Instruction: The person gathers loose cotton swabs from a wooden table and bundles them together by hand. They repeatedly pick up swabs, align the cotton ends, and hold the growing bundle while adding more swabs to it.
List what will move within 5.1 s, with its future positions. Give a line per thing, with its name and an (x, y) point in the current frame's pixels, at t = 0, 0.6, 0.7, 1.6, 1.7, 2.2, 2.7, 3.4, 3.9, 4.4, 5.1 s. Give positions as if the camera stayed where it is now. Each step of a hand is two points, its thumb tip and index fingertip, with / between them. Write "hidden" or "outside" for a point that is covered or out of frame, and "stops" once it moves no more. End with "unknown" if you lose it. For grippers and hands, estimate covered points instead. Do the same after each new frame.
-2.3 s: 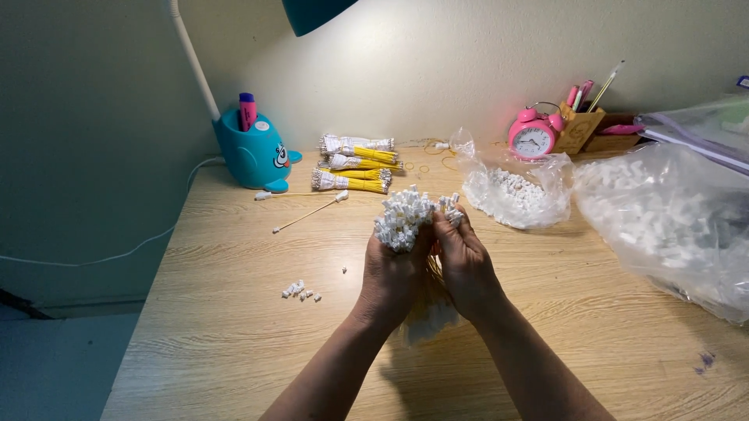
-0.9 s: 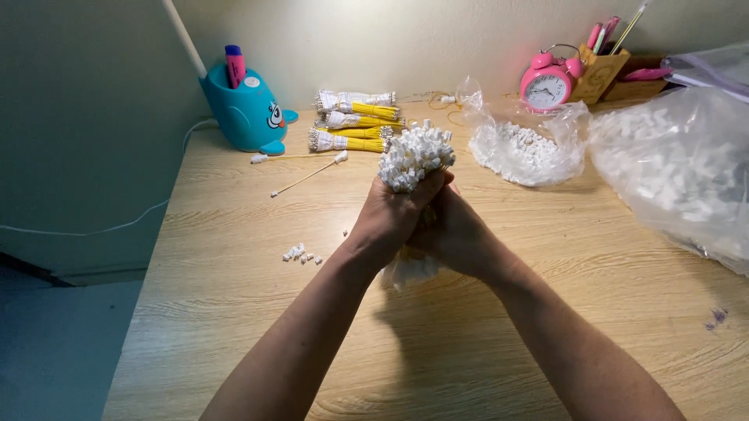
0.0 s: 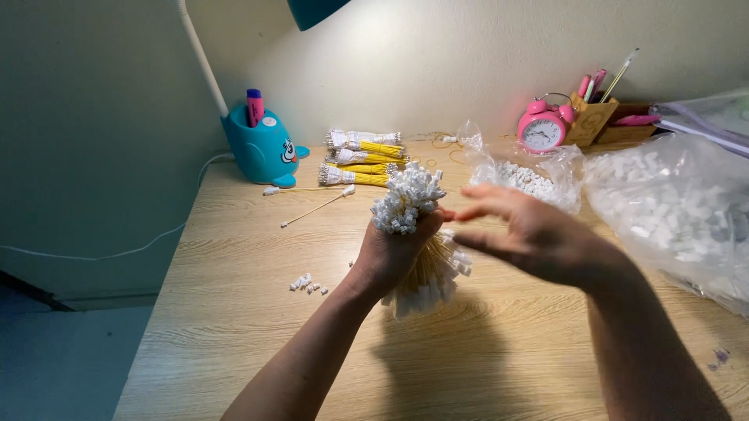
large bundle of yellow swabs with white ends: (418, 242) (413, 261) (403, 244) (257, 185) (253, 183) (145, 186) (365, 226) (381, 242) (413, 253) (414, 249) (413, 260)
thin yellow rubber band: hidden hidden hidden (429, 164) (429, 164) (417, 174) (395, 195) (417, 205) (446, 197) (476, 189) hidden
left hand: (445, 217)/(451, 213) (449, 232)/(436, 231) (430, 225)/(419, 225) (244, 147)/(251, 136) (244, 148)/(249, 137) (125, 151)/(124, 136) (387, 192)/(381, 180) (410, 205)/(404, 200) (437, 224)/(430, 238) (429, 223)/(429, 229) (428, 257)/(434, 261)
right hand: (462, 241)/(452, 225) (403, 198)/(375, 168) (465, 87)/(425, 87) (436, 164)/(435, 165) (433, 165)/(434, 164) (432, 164)/(437, 170) (406, 191)/(400, 197) (430, 197)/(426, 197) (452, 268)/(431, 269) (478, 206)/(452, 173) (350, 192)/(346, 183)

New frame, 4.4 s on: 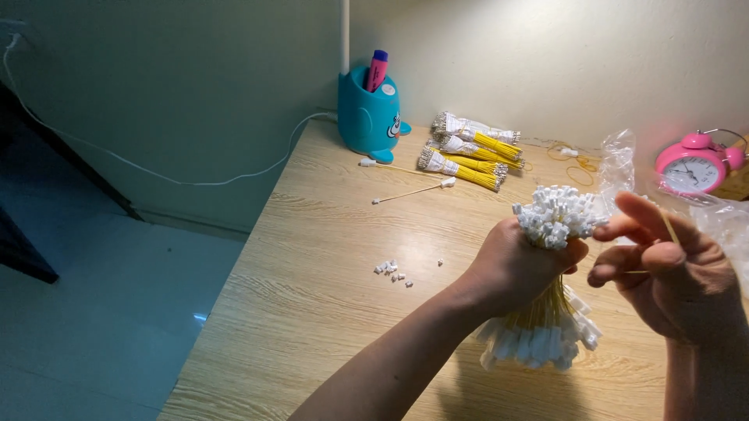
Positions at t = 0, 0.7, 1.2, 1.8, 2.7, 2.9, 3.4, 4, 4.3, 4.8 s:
large bundle of yellow swabs with white ends: (547, 275) (569, 296) (557, 285) (520, 260) (490, 238) (486, 236) (492, 235) (524, 256) (530, 255) (346, 171)
single yellow swab with white ends: (413, 192) (413, 192) (411, 193) (541, 114) (539, 206) (544, 224) hidden hidden hidden (486, 156)
thin yellow rubber band: (665, 232) hidden hidden hidden (591, 255) (583, 259) (621, 230) (621, 188) (601, 198) (539, 165)
left hand: (577, 252)/(573, 258) (594, 299)/(600, 306) (583, 298)/(597, 298) (573, 223)/(564, 213) (526, 189)/(530, 174) (520, 190)/(529, 182) (527, 198)/(526, 191) (565, 217)/(560, 220) (589, 216)/(583, 224) (376, 127)/(370, 120)
right hand: (662, 252)/(623, 202) (451, 184)/(448, 173) (449, 184)/(447, 180) (562, 181)/(558, 172) (574, 268)/(564, 258) (569, 273)/(556, 263) (599, 258)/(593, 226) (570, 237)/(591, 163) (564, 210)/(565, 190) (509, 128)/(512, 124)

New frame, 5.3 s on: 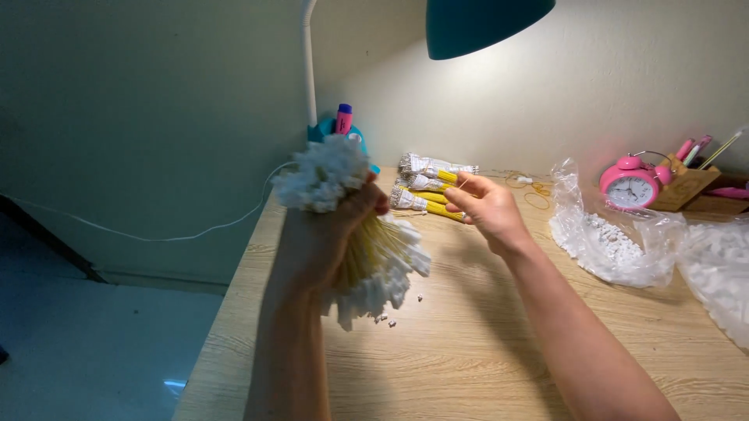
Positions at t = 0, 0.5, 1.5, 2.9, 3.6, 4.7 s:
large bundle of yellow swabs with white ends: (353, 228) (495, 294) (498, 318) (498, 325) (489, 300) (491, 285)
single yellow swab with white ends: (420, 205) (393, 214) stops
thin yellow rubber band: (463, 182) (546, 222) (528, 246) hidden hidden (590, 236)
left hand: (380, 189)/(376, 183) (555, 264)/(544, 250) (539, 331)/(539, 312) (557, 323)/(549, 310) (524, 265)/(520, 246) (515, 254)/(517, 237)
right hand: (443, 189)/(460, 175) (503, 291)/(516, 194) (510, 338)/(502, 227) (527, 232)/(532, 297) (587, 274)/(570, 293) (585, 256)/(556, 198)

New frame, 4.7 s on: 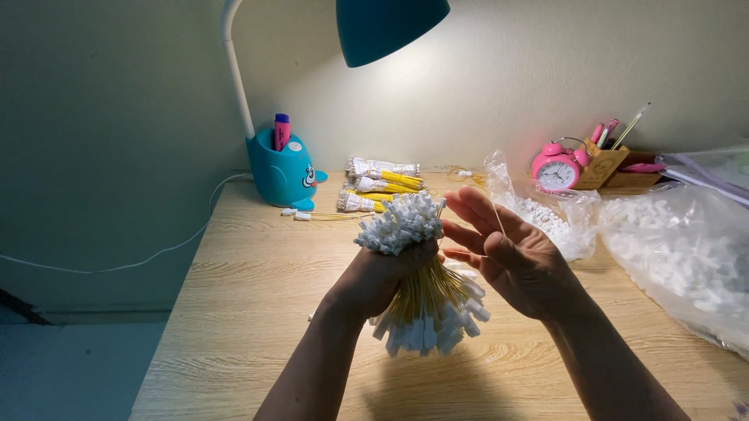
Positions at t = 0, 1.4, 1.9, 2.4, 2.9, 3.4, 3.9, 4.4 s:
large bundle of yellow swabs with white ends: (419, 275) (432, 316) (442, 322) (447, 314) (469, 292) (445, 274) (463, 291) (406, 238)
thin yellow rubber band: (497, 220) (444, 254) (453, 274) hidden hidden hidden hidden hidden
left hand: (436, 244)/(439, 228) (475, 305)/(464, 251) (477, 309)/(477, 260) (494, 314)/(498, 271) (467, 278)/(472, 272) (467, 263)/(462, 267) (477, 267)/(483, 265) (379, 212)/(404, 207)
right hand: (492, 238)/(469, 189) (438, 306)/(419, 251) (446, 318)/(417, 262) (449, 280)/(455, 279) (467, 248)/(470, 246) (463, 235)/(449, 163) (435, 229)/(428, 212) (545, 235)/(502, 226)

